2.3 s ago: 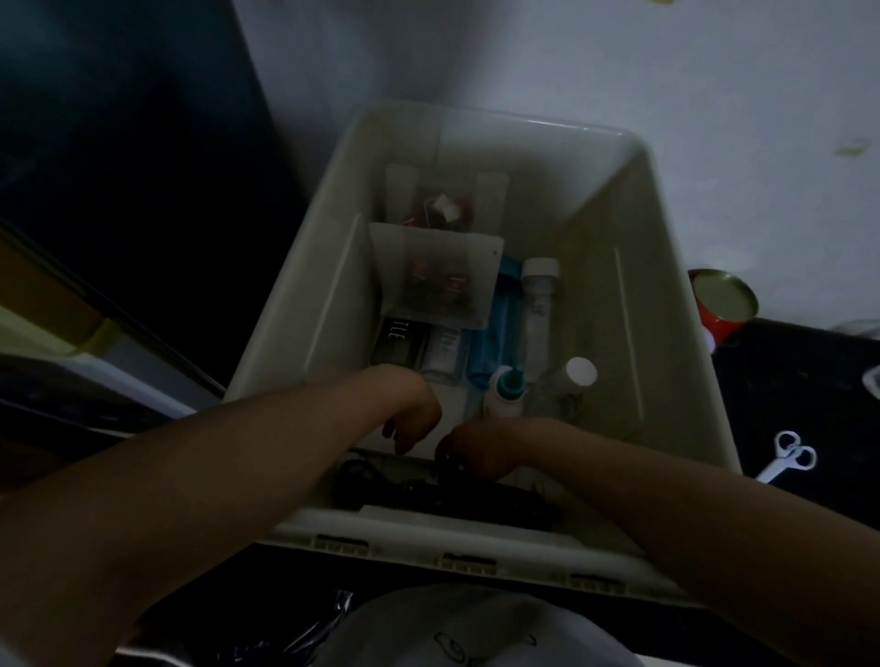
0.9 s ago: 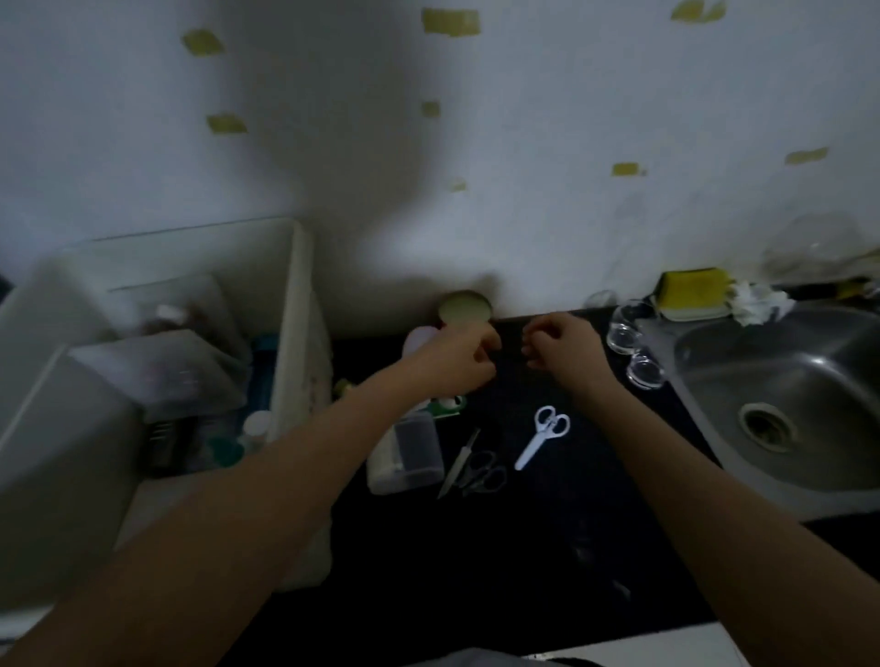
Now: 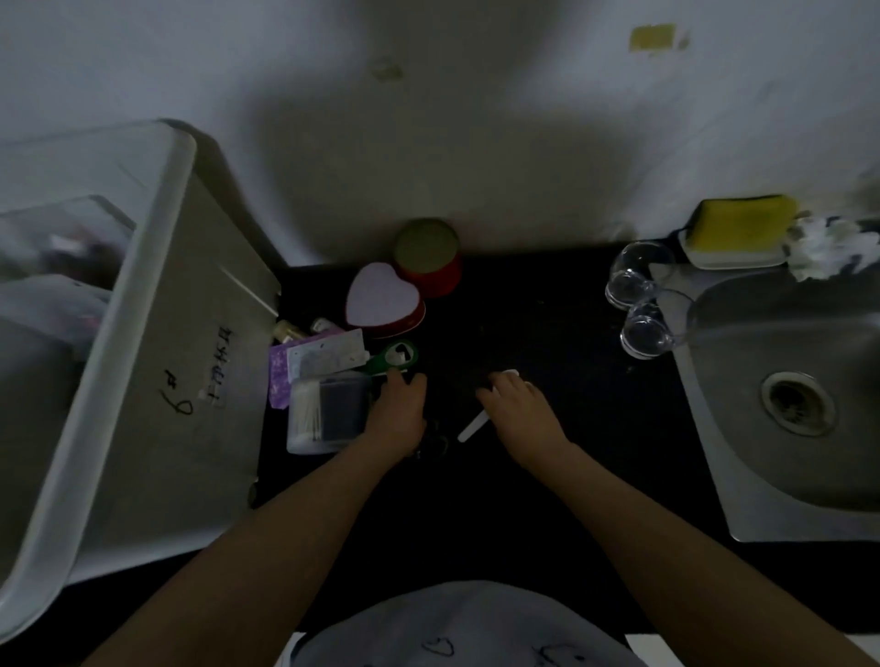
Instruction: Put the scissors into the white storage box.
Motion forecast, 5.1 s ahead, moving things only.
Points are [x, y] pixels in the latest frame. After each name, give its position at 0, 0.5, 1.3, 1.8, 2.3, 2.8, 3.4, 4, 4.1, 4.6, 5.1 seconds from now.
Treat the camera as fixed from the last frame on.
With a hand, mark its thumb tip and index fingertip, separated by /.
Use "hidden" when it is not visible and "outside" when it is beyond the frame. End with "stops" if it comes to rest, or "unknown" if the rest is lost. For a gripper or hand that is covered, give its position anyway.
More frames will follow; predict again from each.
white scissors: [480, 419] [475, 417] [508, 378] [488, 338] [97, 246] outside [80, 403] [67, 466] [85, 493] [99, 521] [105, 523]
black-handled scissors: [426, 410] [426, 403] [442, 381] [400, 329] [2, 208] outside [121, 491] [108, 490] stops
left hand: [417, 410]/[422, 385] [413, 405]/[418, 389] [442, 398]/[443, 375] [422, 340]/[403, 306] [19, 208]/[30, 182] outside [89, 509]/[114, 494] [43, 455]/[83, 431] [27, 433]/[76, 412] [36, 421]/[77, 409] [42, 415]/[84, 401]
right hand: [493, 421]/[476, 385] [493, 415]/[485, 393] [497, 388]/[506, 378] [473, 342]/[462, 327] [85, 254]/[95, 236] outside/[13, 309] [64, 415]/[89, 392] [33, 479]/[57, 462] [45, 492]/[78, 474] [85, 504]/[104, 484] [95, 499]/[124, 479]

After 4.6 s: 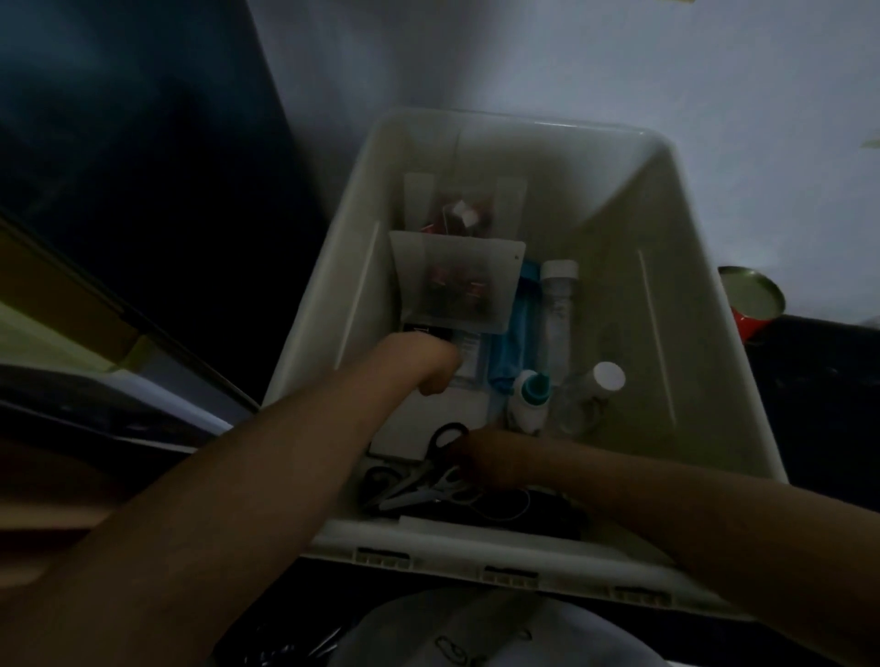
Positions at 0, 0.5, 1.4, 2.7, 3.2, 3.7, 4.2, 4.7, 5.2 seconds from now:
small gray-handled scissors: [755, 501] [755, 501] [755, 501] [755, 501] [784, 491] [873, 427] outside [718, 277] [495, 387]
small black snips: [729, 505] [729, 505] [729, 505] hidden [750, 500] [823, 455] [851, 326] [636, 271] [423, 405]
left hand: [421, 377]/[430, 372] [437, 372]/[446, 367] [598, 238]/[631, 223] [735, 510]/[731, 491] [722, 501]/[722, 492] [809, 454]/[796, 443] [837, 332]/[814, 315] [625, 275]/[624, 266] [443, 395]/[424, 414]
right hand: [453, 472]/[441, 453] [459, 468]/[457, 453] [694, 225]/[673, 211] [768, 495]/[758, 481] [809, 488]/[797, 474] outside outside [732, 273]/[716, 239] [503, 394]/[483, 377]

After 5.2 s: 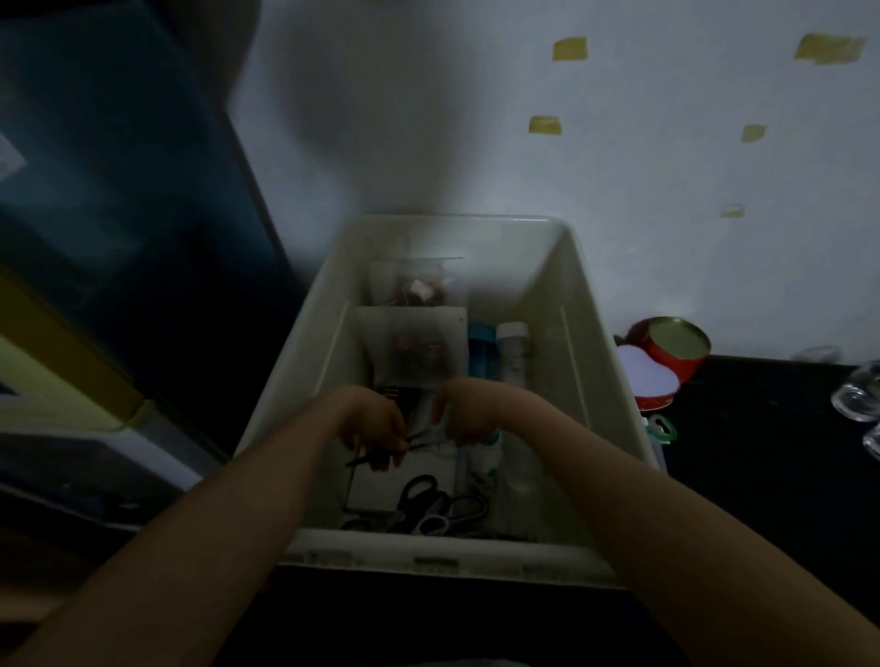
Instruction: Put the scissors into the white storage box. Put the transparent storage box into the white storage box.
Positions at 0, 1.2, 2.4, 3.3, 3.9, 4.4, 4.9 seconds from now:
small gray-handled scissors: [447, 429] [436, 521] [453, 505] hidden hidden hidden hidden
left hand: [404, 441]/[389, 462] [397, 495]/[403, 476] [406, 514]/[432, 503] [430, 433]/[431, 433] [608, 268]/[616, 259] [735, 348]/[730, 336] [618, 497]/[606, 429]
right hand: [453, 435]/[437, 422] [459, 527]/[443, 516] [467, 504]/[441, 497] [465, 470]/[441, 461] [677, 291]/[661, 282] [748, 363]/[733, 357] [687, 481]/[668, 436]

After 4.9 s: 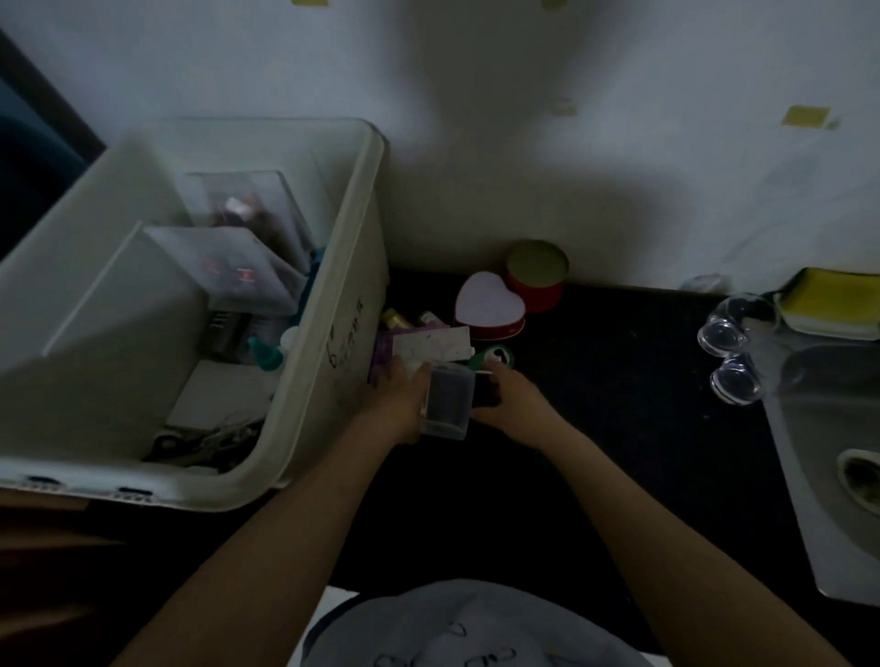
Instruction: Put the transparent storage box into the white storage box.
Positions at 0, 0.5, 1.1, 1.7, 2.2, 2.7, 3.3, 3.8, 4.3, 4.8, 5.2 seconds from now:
transparent cotton swab box: [440, 402] [441, 400] [494, 388] [533, 301] [493, 250] [253, 197] [142, 311] [213, 358] [209, 370] [204, 374] [185, 365]
left hand: [413, 423]/[422, 358] [438, 415]/[426, 350] [497, 354]/[469, 329] [510, 250]/[526, 270] [479, 209]/[472, 132] [193, 122]/[236, 113] [126, 325]/[168, 270] [193, 376]/[233, 325] [177, 381]/[214, 327] [191, 392]/[227, 331] [198, 338]/[218, 312]
right hand: [466, 411]/[471, 366] [452, 437]/[456, 363] [515, 360]/[503, 355] [568, 261]/[538, 286] [577, 194]/[492, 216] [277, 177]/[317, 138] [125, 324]/[158, 252] [205, 369]/[226, 324] [226, 365]/[245, 349] [230, 356]/[248, 340] [204, 304]/[222, 294]

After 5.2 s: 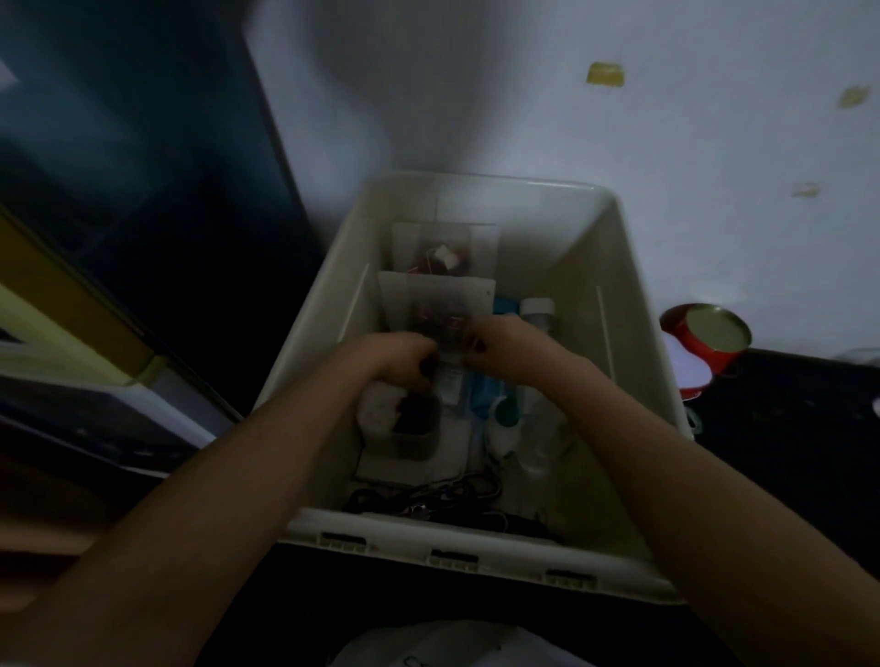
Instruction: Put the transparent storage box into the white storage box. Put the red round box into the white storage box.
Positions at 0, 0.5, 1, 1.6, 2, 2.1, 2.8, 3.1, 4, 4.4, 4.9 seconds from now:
red round tin: [714, 337] [714, 337] [714, 337] [714, 337] [719, 334] [712, 336] [757, 339] [785, 349] [799, 317] [860, 271] [644, 249]
left hand: [431, 388]/[434, 361] [597, 276]/[593, 251] [775, 323]/[763, 300] [726, 386]/[690, 339] [708, 319]/[691, 321] [700, 321]/[690, 324] [741, 310]/[744, 302] [764, 320]/[776, 309] [795, 277]/[762, 286] [835, 221]/[833, 221] [609, 182]/[621, 179]
right hand: [460, 355]/[463, 344] [651, 248]/[636, 244] [814, 314]/[793, 309] [775, 386]/[761, 373] [752, 337]/[752, 337] [744, 331]/[743, 333] [804, 330]/[756, 338] [821, 328]/[775, 343] [795, 317]/[830, 282] outside/[861, 240] [671, 220]/[644, 213]

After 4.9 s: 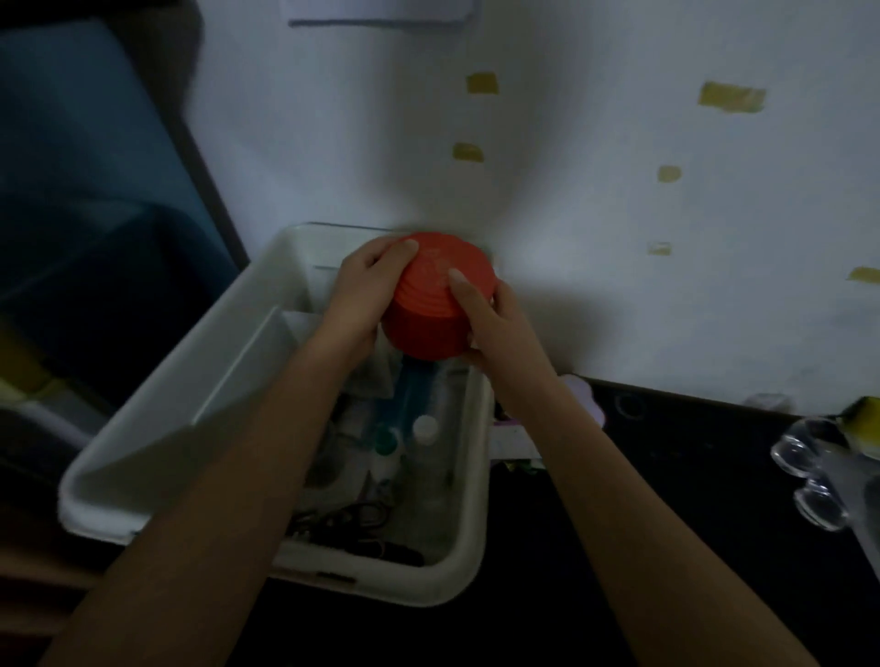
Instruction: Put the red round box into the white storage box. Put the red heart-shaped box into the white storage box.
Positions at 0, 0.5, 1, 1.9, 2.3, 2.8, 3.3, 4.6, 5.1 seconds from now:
red round tin: [437, 296] [308, 373] [300, 412] [422, 342] [421, 326] [412, 326] [398, 321] hidden hidden
red heart-shaped box with pale lid: [583, 402] [583, 402] [583, 402] [583, 402] [583, 402] [583, 402] [583, 402] [577, 407] [632, 378]
left hand: [414, 241]/[422, 239] [281, 328]/[294, 331] [275, 378]/[282, 370] [394, 334]/[403, 324] [438, 339]/[439, 328] [428, 344]/[433, 338] [473, 289]/[484, 275] [605, 436]/[576, 393] [664, 400]/[613, 345]
right hand: [450, 273]/[460, 266] [278, 350]/[305, 346] [270, 411]/[308, 382] [421, 329]/[448, 316] [433, 318]/[445, 318] [438, 310]/[453, 298] [533, 290]/[530, 271] [639, 440]/[629, 432] [652, 403]/[640, 402]

